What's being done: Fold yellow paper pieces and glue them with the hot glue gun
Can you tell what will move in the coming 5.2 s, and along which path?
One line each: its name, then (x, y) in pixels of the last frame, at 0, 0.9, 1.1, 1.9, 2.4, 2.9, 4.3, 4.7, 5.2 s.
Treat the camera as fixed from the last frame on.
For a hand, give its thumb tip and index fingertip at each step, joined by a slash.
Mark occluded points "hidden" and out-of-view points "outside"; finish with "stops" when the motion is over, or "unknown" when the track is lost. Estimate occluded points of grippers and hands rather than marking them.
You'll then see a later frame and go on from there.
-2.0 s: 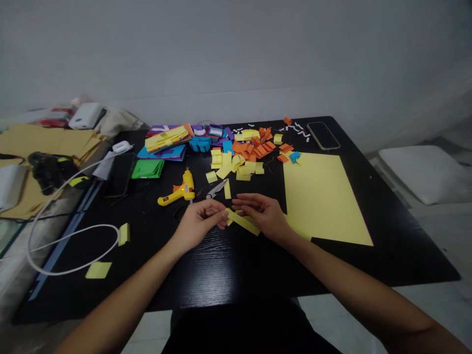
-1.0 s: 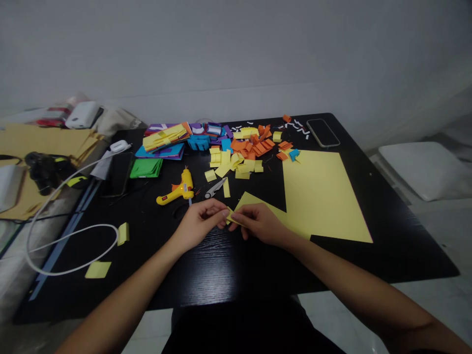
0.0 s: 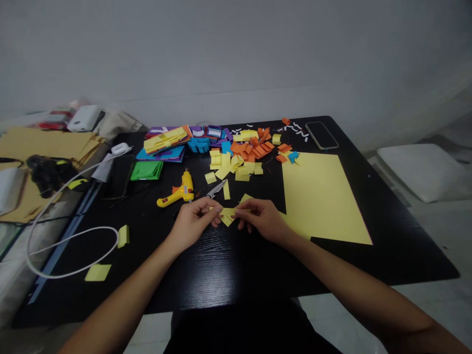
yellow paper strip: (229, 212) (222, 210) (221, 207) (232, 198) (228, 210) (229, 209) (232, 209) (234, 217) (234, 213)
left hand: (224, 209)/(223, 211) (224, 208)/(223, 210) (222, 205)/(221, 207) (206, 193)/(204, 196) (228, 215)/(230, 209) (228, 213)/(224, 213) (235, 221)/(234, 214) (226, 231)/(241, 219) (233, 221)/(236, 225)
right hand: (233, 212)/(232, 214) (235, 209)/(237, 209) (239, 202)/(241, 204) (243, 195)/(245, 200) (234, 214)/(234, 203) (233, 211)/(238, 208) (235, 211)/(239, 205) (236, 214)/(237, 199) (232, 213)/(236, 212)

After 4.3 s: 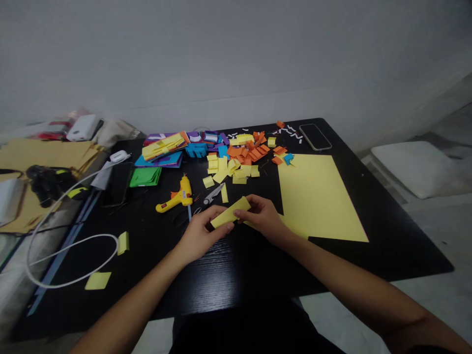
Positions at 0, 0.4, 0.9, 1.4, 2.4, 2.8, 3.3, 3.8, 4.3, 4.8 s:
yellow paper strip: (230, 212) (233, 220) (232, 215) (234, 217) (231, 218) (229, 216) (226, 215) (230, 222) (230, 225) (228, 228)
left hand: (233, 224)/(233, 217) (225, 234)/(239, 221) (231, 224)/(235, 227) (232, 226)/(235, 236) (232, 223)/(231, 235) (230, 219)/(228, 230) (224, 218)/(222, 213) (225, 217)/(225, 216) (228, 219)/(231, 217) (228, 221)/(228, 218)
right hand: (233, 214)/(237, 208) (234, 217)/(235, 202) (230, 216)/(234, 214) (231, 215)/(233, 215) (232, 213)/(234, 215) (234, 217)/(230, 212) (232, 216)/(230, 213) stops

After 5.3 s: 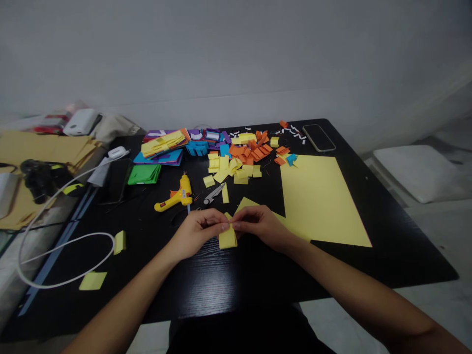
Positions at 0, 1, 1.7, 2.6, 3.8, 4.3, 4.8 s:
yellow paper strip: (228, 234) (228, 217) (229, 217) (229, 214) (230, 215) stops
left hand: (231, 225)/(230, 228) (221, 212)/(221, 214) (219, 213)/(220, 215) (225, 212)/(222, 215) (225, 212)/(221, 216) (234, 221)/(227, 228) (236, 225)/(230, 232)
right hand: (230, 227)/(230, 224) (235, 216)/(238, 213) (234, 213)/(236, 215) (233, 223)/(232, 214) (232, 214)/(236, 221) stops

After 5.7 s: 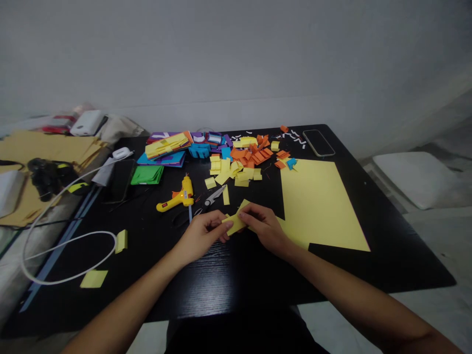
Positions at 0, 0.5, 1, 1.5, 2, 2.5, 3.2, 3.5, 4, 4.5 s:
yellow paper strip: (234, 224) (234, 220) (232, 232) (229, 228) (230, 228) (232, 222) (231, 216) stops
left hand: (234, 223)/(230, 231) (231, 221)/(231, 233) (231, 222)/(230, 229) (228, 217)/(227, 223) (229, 215)/(227, 223) (227, 214)/(228, 217) (230, 223)/(230, 212) (231, 222)/(230, 213) (231, 221)/(232, 219) (229, 217)/(228, 215)
right hand: (237, 213)/(238, 221) (236, 212)/(239, 218) (232, 225)/(235, 228) (234, 217)/(235, 222) (235, 218)/(233, 217) (234, 218)/(233, 217) (232, 224)/(233, 211) (232, 222)/(234, 213) (234, 219)/(235, 215) (234, 217)/(234, 213)

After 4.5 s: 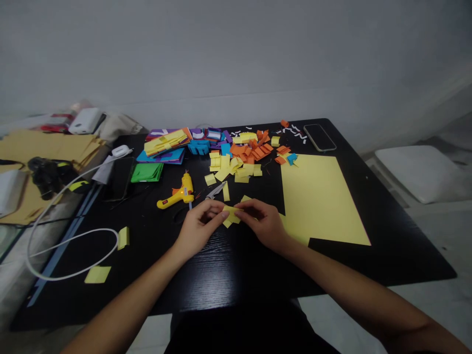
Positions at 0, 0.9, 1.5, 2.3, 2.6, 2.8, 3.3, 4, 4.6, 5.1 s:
left hand: (229, 213)/(228, 211) (228, 213)/(228, 217) (228, 214)/(230, 217) (229, 211)/(225, 223) (233, 212)/(228, 224) (233, 213)/(227, 227) (234, 218)/(231, 212) (229, 214)/(227, 205) (232, 213)/(227, 224) (230, 212)/(226, 221)
right hand: (234, 213)/(234, 209) (234, 214)/(235, 213) (232, 217)/(235, 217) (234, 209)/(240, 213) (235, 208)/(240, 212) (235, 208)/(241, 212) (237, 205)/(242, 209) stops

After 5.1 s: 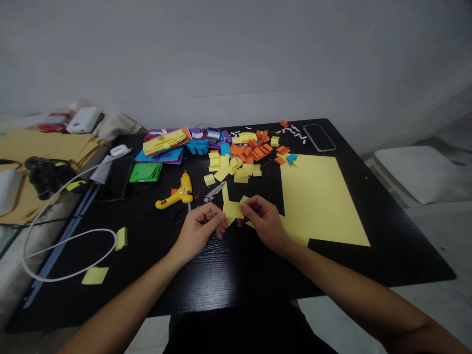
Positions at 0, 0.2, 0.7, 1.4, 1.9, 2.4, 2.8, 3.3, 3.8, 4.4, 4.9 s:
yellow paper strip: (233, 209) (229, 213) (230, 222) (231, 219) (229, 220) (229, 220) (229, 220) (228, 222) (230, 221) (229, 216) (228, 213)
right hand: (239, 205)/(244, 210) (233, 214)/(239, 214) (244, 227)/(226, 208) (231, 216)/(234, 216) (230, 219)/(235, 220) (231, 219)/(235, 220) (230, 219)/(236, 220) (233, 218)/(232, 215) (231, 219)/(231, 212) (231, 216)/(229, 210) (232, 214)/(232, 219)

